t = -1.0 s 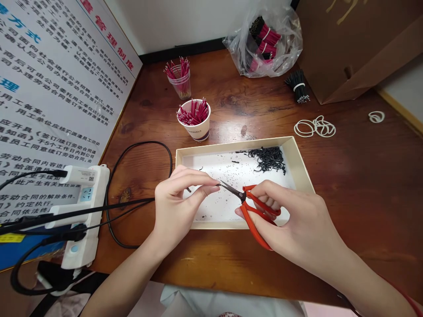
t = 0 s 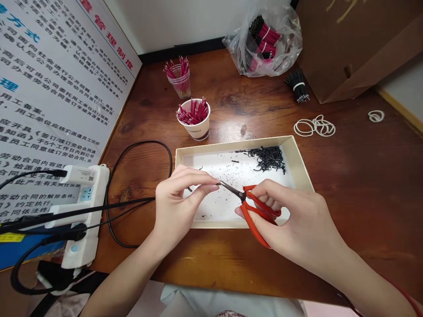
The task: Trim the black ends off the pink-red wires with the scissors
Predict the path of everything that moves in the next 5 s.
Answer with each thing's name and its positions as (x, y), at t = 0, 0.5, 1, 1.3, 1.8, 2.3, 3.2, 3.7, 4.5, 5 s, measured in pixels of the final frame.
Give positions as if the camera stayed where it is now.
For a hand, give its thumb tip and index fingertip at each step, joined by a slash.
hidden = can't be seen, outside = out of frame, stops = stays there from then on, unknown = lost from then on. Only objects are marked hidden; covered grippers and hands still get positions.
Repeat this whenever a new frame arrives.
red-handled scissors: (252, 205) (252, 205) (253, 206) (253, 206) (252, 205) (253, 205) (271, 192) (277, 190) stops
pink wire with black end: (217, 184) (217, 184) (217, 184) (217, 184) (217, 184) (217, 184) (231, 236) (229, 249) (230, 253) (229, 249)
pink wire with black end: (190, 189) (189, 189) (190, 188) (190, 189) (190, 189) (190, 189) (208, 206) (203, 217) stops
left hand: (214, 182)/(222, 186) (215, 182)/(222, 185) (215, 182)/(222, 186) (216, 183)/(222, 185) (215, 182)/(222, 186) (214, 182)/(221, 185) (256, 221)/(239, 214) (244, 224)/(240, 236) (245, 228)/(252, 245) (247, 224)/(251, 243)
right hand: (243, 203)/(256, 211) (244, 203)/(258, 212) (244, 204)/(259, 212) (244, 204)/(259, 213) (245, 204)/(257, 215) (244, 202)/(261, 213) (227, 201)/(257, 193) (229, 212)/(245, 195) (238, 211)/(248, 200) (237, 210)/(249, 200)

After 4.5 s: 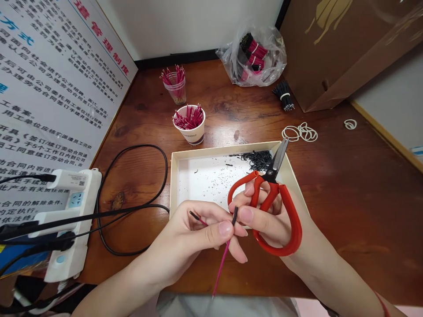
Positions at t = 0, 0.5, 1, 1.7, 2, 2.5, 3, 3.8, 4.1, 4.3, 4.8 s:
red-handled scissors: (268, 191) (269, 188) (272, 194) (253, 193) (256, 197) (249, 200) (251, 199) (249, 205) (249, 205) (254, 196) (265, 205)
pink wire with black end: (226, 250) (225, 247) (234, 216) (211, 186) (212, 182) (213, 183) (212, 183) (215, 185) (215, 186) (219, 218) (219, 266)
pink wire with black end: (200, 220) (202, 219) (199, 221) (183, 210) (188, 208) (190, 209) (185, 204) (190, 205) (190, 204) (185, 196) (193, 214)
left hand: (240, 225)/(246, 242) (241, 222)/(245, 241) (241, 223)/(242, 228) (208, 187)/(216, 189) (206, 183)/(215, 185) (207, 183)/(216, 185) (208, 184)/(215, 186) (208, 185)/(216, 186) (206, 185)/(217, 188) (222, 199)/(220, 201) (239, 233)/(225, 227)
right hand: (233, 210)/(242, 200) (232, 209)/(243, 200) (225, 216)/(248, 203) (245, 199)/(248, 190) (253, 200)/(254, 190) (249, 200)/(248, 197) (250, 199)/(252, 196) (249, 202)/(249, 200) (249, 202)/(250, 199) (240, 202)/(250, 194) (218, 221)/(240, 206)

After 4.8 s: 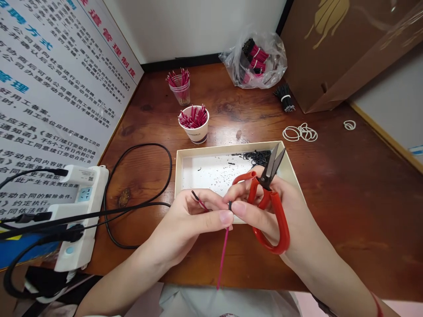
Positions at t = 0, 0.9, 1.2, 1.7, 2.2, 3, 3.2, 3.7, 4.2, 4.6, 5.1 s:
red-handled scissors: (266, 194) (267, 181) (268, 190) (265, 219) (259, 111) (260, 108) (278, 141) (251, 194) (259, 190) (256, 190) (257, 193)
pink wire with black end: (225, 244) (217, 242) (222, 236) (239, 217) (236, 119) (229, 115) stops
pink wire with black end: (200, 203) (201, 201) (198, 199) hidden hidden (218, 180) (216, 179) (217, 179) (214, 192) (215, 200) (216, 179)
left hand: (242, 218)/(229, 215) (244, 223)/(216, 218) (242, 219)/(215, 215) (238, 211)/(229, 216) (215, 180)/(226, 184) (220, 183)/(219, 184) (219, 184)/(217, 184) (218, 182)/(221, 178) (218, 179)/(219, 178) (218, 182)/(222, 181) (215, 182)/(220, 182)
right hand: (224, 206)/(243, 197) (226, 190)/(251, 186) (225, 190)/(256, 190) (255, 217)/(275, 216) (246, 113)/(260, 105) (248, 114)/(262, 103) (254, 148)/(273, 136) (249, 194)/(247, 188) (251, 190)/(254, 184) (248, 189)/(252, 184) (250, 194)/(252, 186)

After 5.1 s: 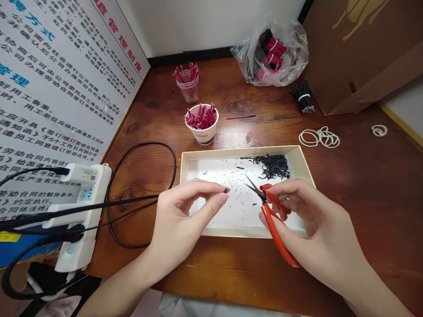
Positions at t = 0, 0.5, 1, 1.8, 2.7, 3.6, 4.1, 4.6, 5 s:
red-handled scissors: (271, 209) (261, 218) (262, 218) (263, 218) (287, 207) (261, 114) (260, 104) (212, 100) (234, 253)
pink wire with black end: (225, 191) (225, 192) (224, 192) (226, 193) (196, 185) (241, 118) stops
small bunch of pink wires: hidden hidden hidden hidden hidden hidden hidden (199, 110) (210, 197)
left hand: (224, 194)/(229, 195) (218, 191)/(227, 193) (218, 191)/(227, 194) (216, 191)/(229, 195) (221, 190)/(209, 208) (226, 198)/(225, 200) (240, 234)/(240, 232) (253, 234)/(254, 222) (215, 178)/(226, 176)
right hand: (262, 208)/(266, 200) (259, 216)/(258, 214) (258, 216)/(257, 216) (259, 218)/(261, 217) (280, 203)/(279, 206) (253, 110)/(255, 107) (245, 99)/(248, 95) (208, 107)/(213, 96) (234, 234)/(226, 255)

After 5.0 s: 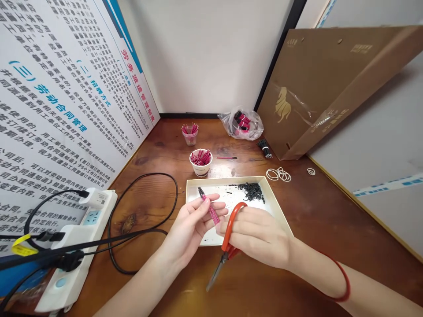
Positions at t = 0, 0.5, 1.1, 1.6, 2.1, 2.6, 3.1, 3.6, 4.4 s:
red-handled scissors: (227, 245) (236, 202) (239, 205) (245, 221) (242, 222) (242, 223) (242, 222) (242, 225) (243, 226)
small bunch of pink wires: (211, 209) (218, 216) (206, 207) (204, 208) (201, 210) (202, 210) stops
left hand: (214, 195)/(219, 196) (227, 212)/(230, 222) (223, 211)/(222, 209) (215, 206)/(220, 203) stops
right hand: (227, 233)/(222, 247) (216, 208)/(235, 197) (220, 206)/(237, 199) (242, 223)/(241, 218) (238, 223)/(237, 221) (239, 222)/(238, 222) (240, 222)/(240, 225) (237, 225)/(240, 225) (236, 225)/(239, 227)

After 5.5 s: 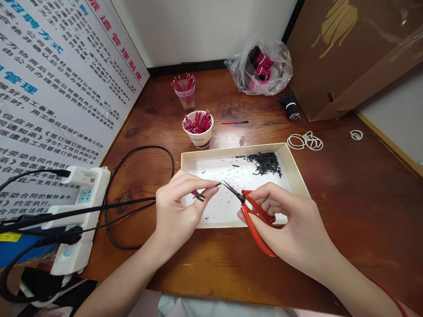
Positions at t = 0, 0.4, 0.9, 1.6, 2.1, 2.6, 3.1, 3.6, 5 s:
red-handled scissors: (251, 209) (251, 209) (246, 209) (256, 188) stops
small bunch of pink wires: (198, 195) (198, 195) (199, 190) (206, 169) (212, 173) stops
left hand: (214, 186)/(220, 186) (214, 186)/(221, 186) (208, 184)/(219, 185) (219, 166)/(224, 164) (222, 168)/(230, 166) (218, 170)/(231, 168) (216, 170)/(231, 168) stops
right hand: (243, 207)/(249, 209) (241, 208)/(246, 210) (238, 206)/(245, 210) (243, 190)/(251, 189) (247, 189)/(251, 191) stops

